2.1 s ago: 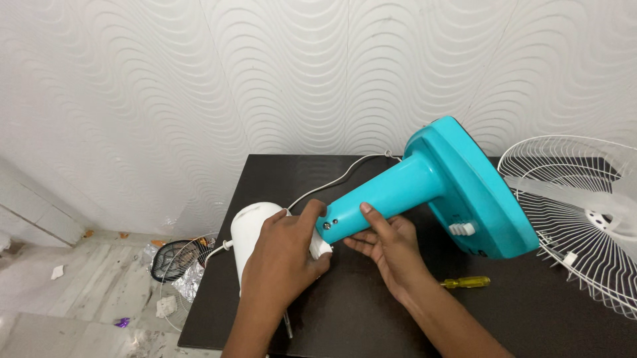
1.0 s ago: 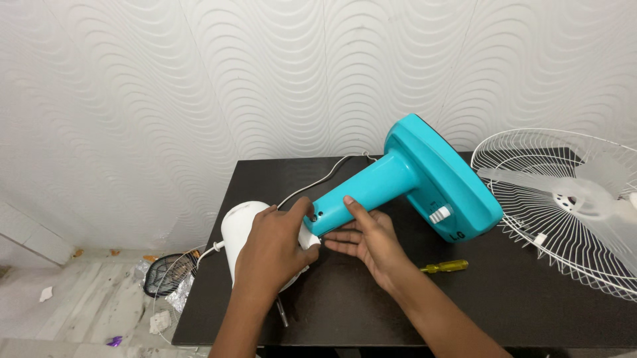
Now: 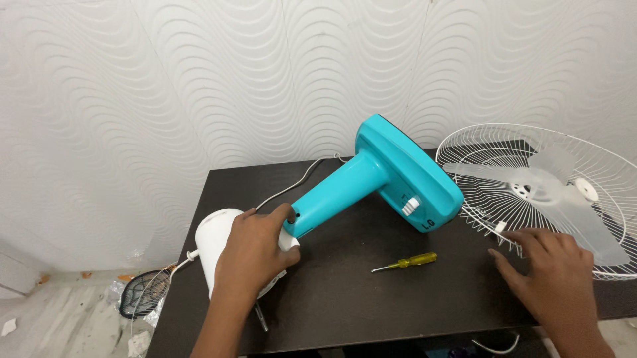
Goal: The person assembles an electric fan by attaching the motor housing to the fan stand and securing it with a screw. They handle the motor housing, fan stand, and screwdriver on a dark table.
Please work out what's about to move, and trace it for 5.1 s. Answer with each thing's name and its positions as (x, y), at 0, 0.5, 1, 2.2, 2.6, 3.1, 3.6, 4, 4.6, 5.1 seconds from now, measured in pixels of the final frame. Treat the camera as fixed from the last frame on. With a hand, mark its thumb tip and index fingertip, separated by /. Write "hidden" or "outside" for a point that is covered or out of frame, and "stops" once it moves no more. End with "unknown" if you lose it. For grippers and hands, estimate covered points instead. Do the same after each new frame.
white motor housing: (217, 245) (220, 237) (219, 237) (242, 250) stops
yellow screwdriver: (409, 262) (409, 262) (409, 262) (409, 262) (409, 262) (409, 262) (409, 262) (403, 247) (423, 234) (407, 237)
white wire fan grille with blade: (539, 194) (542, 194) (542, 194) (557, 192) (560, 189) (563, 188) (561, 189) (557, 189) (526, 188) (526, 188)
left hand: (291, 251)/(293, 219) (296, 247)/(293, 216) (300, 245)/(293, 213) (471, 285)/(474, 255) (500, 281)/(484, 233) (509, 273)/(497, 226) (481, 284)/(482, 250) (450, 263)/(455, 259) (437, 272)/(447, 269) (425, 257)/(426, 247)
right hand: (494, 260)/(509, 240) (497, 257)/(511, 241) (499, 257)/(512, 244) (513, 256)/(520, 245) (520, 250)/(521, 240) (520, 248)/(526, 239) (516, 252)/(523, 242) (501, 249)/(513, 244) (419, 223)/(429, 220) (413, 212)/(414, 202)

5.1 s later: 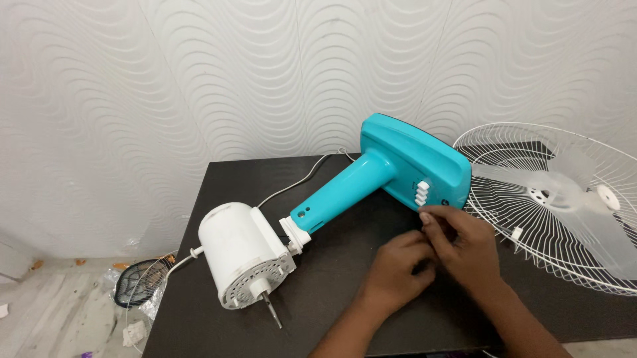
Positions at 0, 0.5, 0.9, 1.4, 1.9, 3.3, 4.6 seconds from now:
teal fan stand: (384, 169) (384, 169) (384, 169) (384, 169) (384, 169) (381, 170) (384, 149)
white motor housing: (244, 254) (244, 254) (244, 254) (244, 254) (244, 254) (228, 246) (226, 243)
yellow screwdriver: (422, 249) (402, 253) (422, 244) stops
small metal fastener: hidden (386, 225) (387, 222) (384, 229) (353, 233) hidden hidden
left hand: (434, 266)/(435, 255) (388, 228)/(365, 203) (387, 227)/(376, 206) (388, 228)/(379, 205) (327, 248)/(313, 200) (313, 242)/(297, 216) (311, 245)/(299, 213)
right hand: (423, 218)/(424, 208) (390, 234)/(386, 217) (391, 230)/(389, 214) (388, 236)/(386, 221) (352, 239)/(350, 229) (318, 227)/(314, 229) (316, 226)/(308, 226)

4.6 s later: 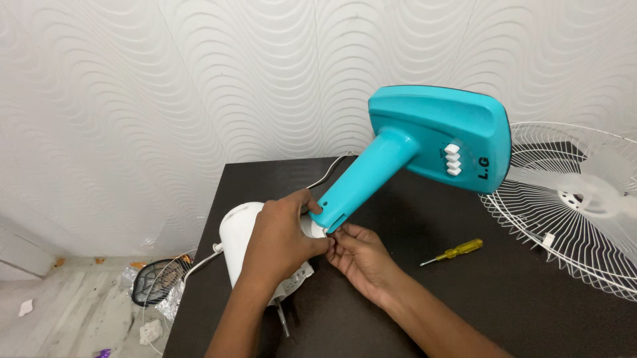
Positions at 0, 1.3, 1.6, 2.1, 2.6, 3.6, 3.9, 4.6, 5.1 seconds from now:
teal fan stand: (408, 147) (403, 138) (412, 142) (406, 137) (409, 141) (407, 141) (407, 139) (407, 143) (400, 131)

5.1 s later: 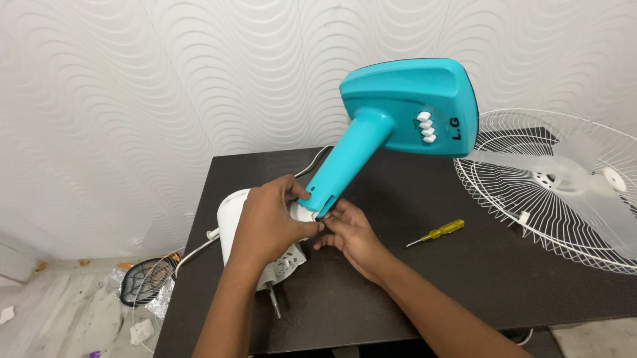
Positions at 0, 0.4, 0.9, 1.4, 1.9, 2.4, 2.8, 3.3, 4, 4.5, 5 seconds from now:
teal fan stand: (383, 121) (381, 120) (378, 129) (396, 139) (407, 159) (398, 157) (395, 163) (393, 159) (404, 156) (405, 159) (404, 163)
yellow screwdriver: (440, 232) (440, 232) (440, 232) (440, 232) (440, 232) (440, 232) (440, 232) (417, 237) (347, 181) (327, 175) (320, 173)
right hand: (326, 212)/(316, 209) (330, 211)/(320, 219) (345, 195)/(325, 194) (339, 191)/(335, 170) (334, 200)/(336, 174) (336, 198)/(333, 177) (335, 198)/(327, 186) (429, 243)/(415, 226) (343, 193)/(350, 181) (337, 187)/(338, 167) (327, 181)/(325, 173)

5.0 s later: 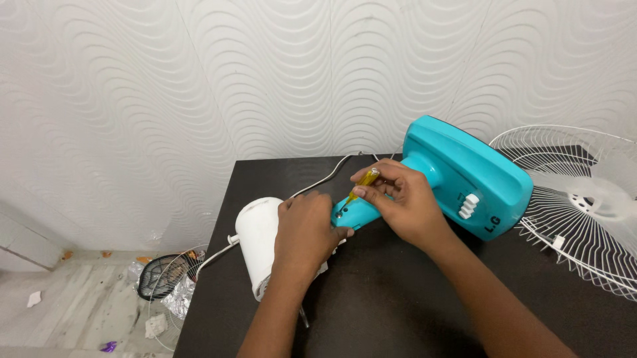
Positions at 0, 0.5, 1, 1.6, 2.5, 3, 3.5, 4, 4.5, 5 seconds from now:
white motor housing: (259, 242) (257, 242) (259, 243) (275, 262) stops
yellow screwdriver: (360, 187) (348, 186) (336, 193) (334, 198) (337, 189) (343, 192) (334, 188) (334, 190) (321, 186) (332, 195)
left hand: (351, 235)/(328, 217) (351, 236)/(329, 214) (352, 236)/(329, 219) (345, 197)/(342, 187) (344, 203)/(340, 194) (343, 204)/(341, 189) (344, 206)/(345, 188) (341, 200)/(344, 187) (334, 204)/(331, 198) (343, 207)/(341, 194)
right hand: (355, 190)/(352, 182) (340, 194)/(339, 164) (333, 183)/(329, 168) (329, 182)/(327, 167) (320, 189)/(339, 179) (331, 183)/(341, 170) (329, 185)/(326, 171) (335, 179)/(327, 164) (310, 190)/(325, 173) (322, 190)/(335, 178)

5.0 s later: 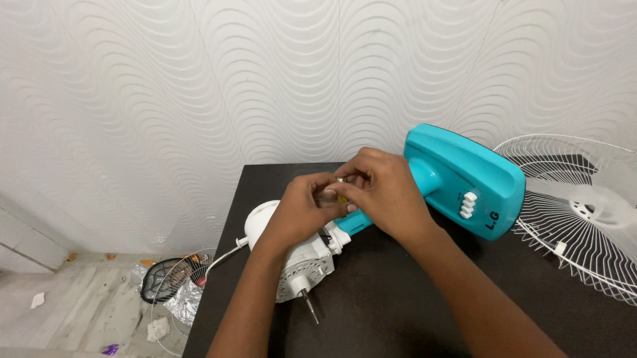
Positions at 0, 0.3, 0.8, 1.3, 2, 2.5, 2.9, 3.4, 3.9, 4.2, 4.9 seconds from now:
yellow screwdriver: (341, 195) (346, 186) (343, 189) (351, 181) (348, 195) (344, 198) (341, 189) (335, 195) (337, 194) (331, 185) (330, 191)
right hand: (330, 191)/(343, 179) (328, 190)/(352, 182) (347, 188)/(345, 177) (338, 187)/(352, 173) (350, 190)/(342, 179) (345, 192)/(340, 182) (336, 186)/(345, 178) (337, 189)/(328, 175) (339, 188)/(333, 176) (328, 189)/(332, 176) (335, 193)/(321, 179)

